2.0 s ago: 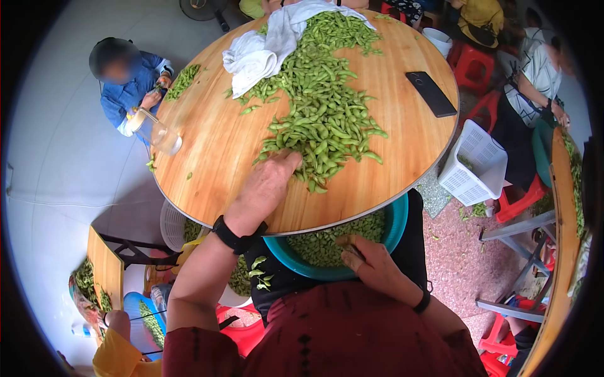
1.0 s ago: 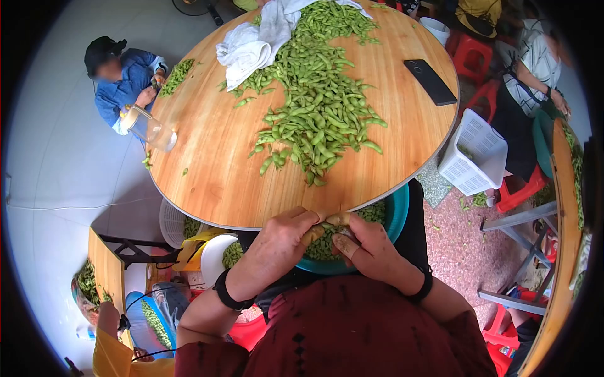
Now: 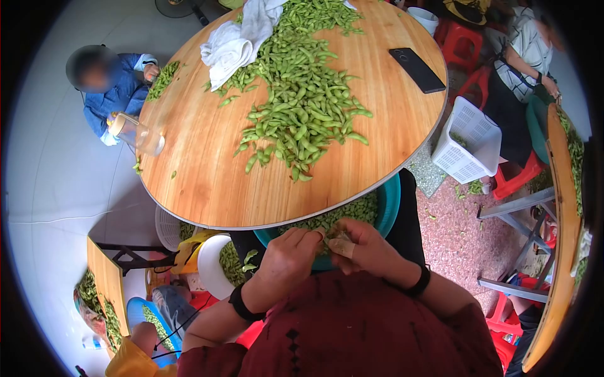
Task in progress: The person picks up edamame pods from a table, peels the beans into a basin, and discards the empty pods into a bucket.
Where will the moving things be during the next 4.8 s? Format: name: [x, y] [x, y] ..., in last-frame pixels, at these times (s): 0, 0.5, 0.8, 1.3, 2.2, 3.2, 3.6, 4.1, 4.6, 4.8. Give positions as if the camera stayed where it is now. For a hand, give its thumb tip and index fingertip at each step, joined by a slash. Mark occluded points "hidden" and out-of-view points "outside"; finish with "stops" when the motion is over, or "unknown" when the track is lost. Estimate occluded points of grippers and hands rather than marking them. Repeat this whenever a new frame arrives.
small bunch of green edamame pods: hidden [301, 175] [301, 175] [306, 195] [327, 244] [339, 237] [333, 236] [332, 244] stops
left hand: [314, 247]/[319, 236] [318, 253]/[319, 248] [270, 245]/[268, 240] [308, 203]/[313, 188] [321, 246]/[326, 232] [320, 255]/[337, 233] [324, 243]/[329, 230] [319, 248]/[326, 237] [326, 255]/[329, 245] [325, 256]/[328, 246]
right hand: [330, 246]/[328, 248] [332, 250]/[336, 240] [348, 236]/[352, 231] [342, 240]/[337, 228] [336, 248]/[334, 245] [344, 243]/[343, 238] [341, 241]/[338, 238] [340, 254]/[342, 245] [339, 258]/[344, 249] [337, 257]/[337, 255]

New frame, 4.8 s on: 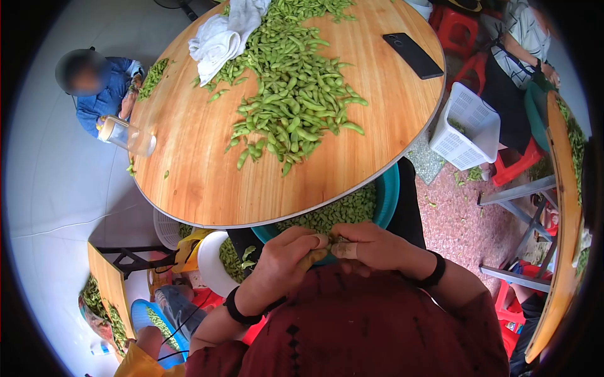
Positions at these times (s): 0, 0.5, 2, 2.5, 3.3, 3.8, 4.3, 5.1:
small bunch of green edamame pods: [330, 243] [332, 231] [328, 232] [320, 229] [264, 269] hidden hidden hidden
small bunch of green edamame pods: [247, 155] [247, 155] [247, 155] [247, 155] [247, 155] [247, 155] [240, 159] [306, 213]
left hand: [322, 253]/[324, 242] [312, 251]/[320, 241] [322, 239]/[322, 227] [310, 228]/[315, 222] [276, 259]/[274, 257] [225, 273]/[216, 257] [240, 166]/[233, 158] [293, 221]/[300, 196]
right hand: [335, 254]/[334, 251] [335, 241]/[328, 239] [333, 235]/[333, 228] [329, 236]/[328, 227] [325, 234]/[323, 232] [348, 231]/[346, 224] [327, 242]/[325, 236] [314, 227]/[307, 218]

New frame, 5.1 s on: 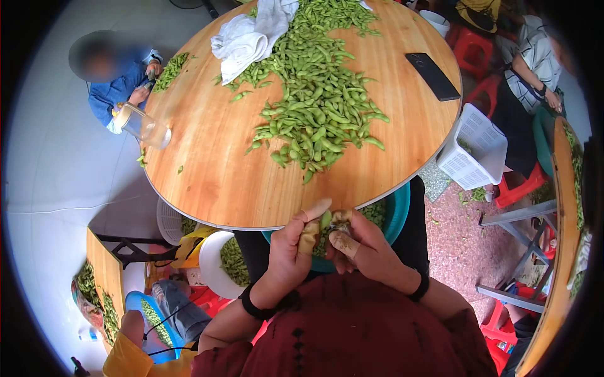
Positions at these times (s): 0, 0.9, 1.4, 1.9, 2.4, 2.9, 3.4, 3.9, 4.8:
small bunch of green edamame pods: [327, 221] [344, 231] [344, 234] [298, 255] hidden hidden hidden hidden hidden
small bunch of green edamame pods: [280, 157] [280, 157] [280, 157] [280, 157] [282, 153] [322, 204] [335, 222] [342, 238] [341, 233]
left hand: [314, 228]/[323, 205] [337, 242]/[341, 223] [334, 248]/[341, 230] [301, 257]/[304, 247] [281, 160]/[280, 147] [311, 213]/[324, 189] [323, 229]/[337, 203] [328, 245]/[341, 219] [333, 239]/[335, 226]
right hand: [336, 235]/[328, 226] [346, 239]/[339, 241] [346, 242]/[354, 227] [349, 242]/[349, 231] [348, 244]/[349, 235] [337, 238]/[330, 227] [344, 233]/[334, 225] [349, 241]/[335, 235] [347, 239]/[342, 242]

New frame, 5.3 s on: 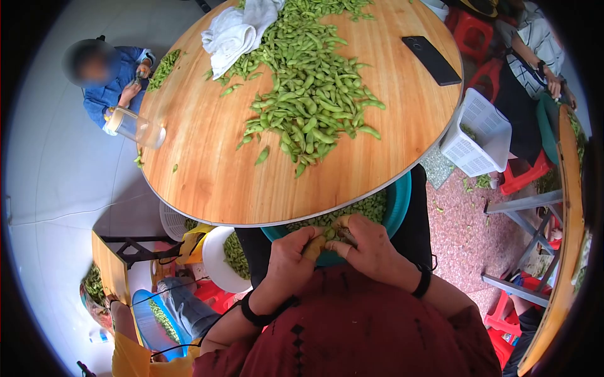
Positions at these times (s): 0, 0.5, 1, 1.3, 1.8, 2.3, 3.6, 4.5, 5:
small bunch of green edamame pods: [329, 234] [331, 241] [336, 231] [344, 232] [283, 245] hidden hidden hidden hidden
green edamame pod: [262, 156] [262, 156] [262, 156] [262, 156] [262, 156] [262, 154] [319, 215] [329, 236] [320, 230]
left hand: [319, 240]/[321, 235] [320, 245]/[325, 245] [325, 243]/[320, 242] [332, 246]/[326, 244] [282, 252]/[275, 245] [262, 161]/[259, 146] [312, 225]/[316, 208] [324, 246]/[322, 236] [312, 239]/[309, 229]
right hand: [331, 245]/[343, 226] [339, 244]/[336, 236] [335, 237]/[331, 236] [343, 243]/[330, 227] [335, 247]/[334, 243] [348, 237]/[344, 244] [335, 230]/[326, 215] [332, 242]/[328, 242] [323, 236]/[319, 234]

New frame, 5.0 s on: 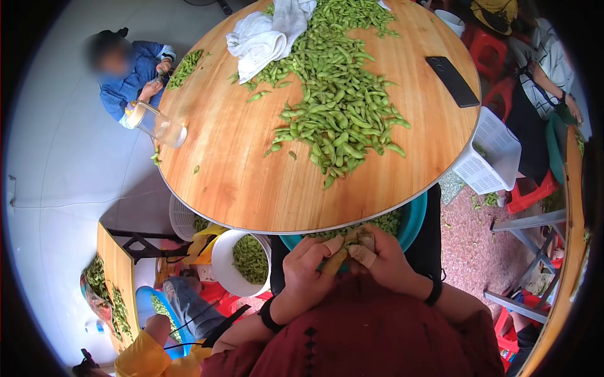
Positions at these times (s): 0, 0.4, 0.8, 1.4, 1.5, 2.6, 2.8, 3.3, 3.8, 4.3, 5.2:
small bunch of green edamame pods: [274, 148] [274, 148] [274, 148] [287, 154] [286, 163] [351, 222] [354, 225] [352, 231] [355, 242] [354, 241] [350, 235]
left hand: [339, 249]/[338, 240] [342, 254]/[336, 251] [286, 259]/[284, 253] [281, 161]/[284, 149] [280, 168]/[282, 156] [331, 233]/[344, 220] [333, 239]/[345, 223] [335, 241]/[352, 221] [345, 249]/[353, 229] [345, 244]/[351, 232] [340, 249]/[339, 231]
right hand: [350, 246]/[345, 244] [355, 246]/[351, 243] [359, 257]/[354, 248] [359, 256]/[355, 250] [358, 258]/[357, 253] [355, 232]/[341, 227] [356, 234]/[347, 230] [361, 243]/[354, 238] [366, 244]/[354, 241] [362, 247]/[354, 241] [364, 245]/[369, 231]

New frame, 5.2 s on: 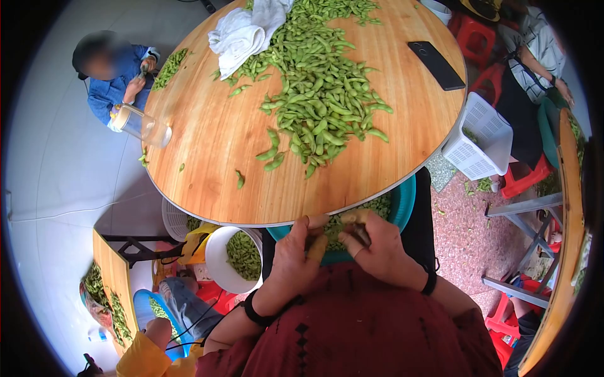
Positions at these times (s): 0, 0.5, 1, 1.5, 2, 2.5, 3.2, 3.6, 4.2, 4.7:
small bunch of green edamame pods: [334, 224] [333, 239] [318, 246] hidden hidden hidden hidden hidden hidden hidden
short green edamame pod: [240, 179] [240, 179] [240, 179] [240, 179] [246, 185] [311, 222] [330, 247] [336, 225] hidden hidden
green edamame pod: [275, 162] [275, 162] [275, 162] [275, 162] [275, 162] [275, 162] [275, 162] [275, 162] [275, 162] [289, 182]
left hand: [325, 239]/[322, 220] [324, 257]/[321, 229] [303, 255]/[291, 229] [239, 260]/[238, 260] [242, 193]/[245, 183] [300, 228]/[303, 213] [318, 260]/[327, 247] [325, 237]/[327, 223] [249, 201]/[249, 188] [278, 196]/[285, 183]
right hand: [348, 234]/[352, 219] [342, 247]/[342, 236] [334, 248]/[336, 235] [345, 242]/[348, 233] [338, 248]/[335, 239] [321, 237]/[330, 231] [336, 253]/[338, 257] [341, 231]/[344, 219] [346, 240]/[349, 232] [334, 233]/[325, 221]

